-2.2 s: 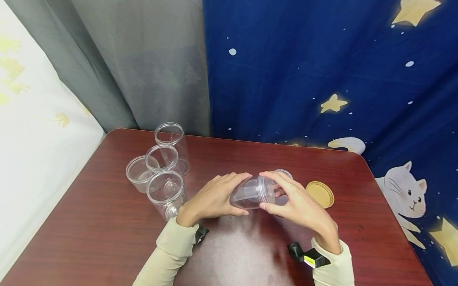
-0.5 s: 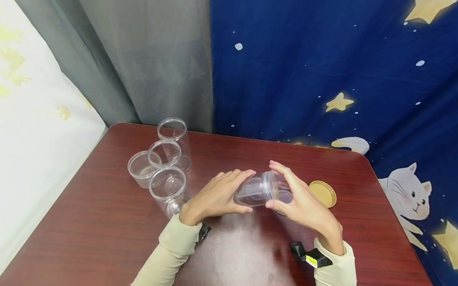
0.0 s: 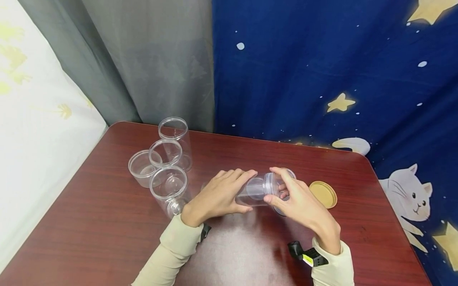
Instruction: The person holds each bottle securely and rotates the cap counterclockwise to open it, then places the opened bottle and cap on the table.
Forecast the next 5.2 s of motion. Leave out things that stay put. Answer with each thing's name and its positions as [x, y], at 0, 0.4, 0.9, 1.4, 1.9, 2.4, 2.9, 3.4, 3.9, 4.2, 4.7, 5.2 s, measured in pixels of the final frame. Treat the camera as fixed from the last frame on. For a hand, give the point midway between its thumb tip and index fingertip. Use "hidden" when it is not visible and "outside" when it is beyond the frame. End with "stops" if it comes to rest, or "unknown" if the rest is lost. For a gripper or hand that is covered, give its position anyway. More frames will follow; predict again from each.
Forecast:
tall clear plastic jar: [248, 191] [248, 190] [245, 184] [246, 185] [246, 184] [247, 177] [243, 168] [239, 164] stops
clear plastic screw lid: [272, 187] [272, 187] [280, 184] [279, 184] [280, 184] [282, 183] [283, 183] [280, 187] [276, 194] [271, 201] [266, 206] [264, 209]
left hand: [250, 191] [250, 191] [244, 185] [245, 186] [244, 184] [243, 178] [239, 170] [233, 165] stops
right hand: [264, 184] [264, 185] [272, 182] [272, 183] [272, 183] [274, 185] [276, 184] [273, 188] [270, 195] [266, 203] [261, 208] [261, 210]

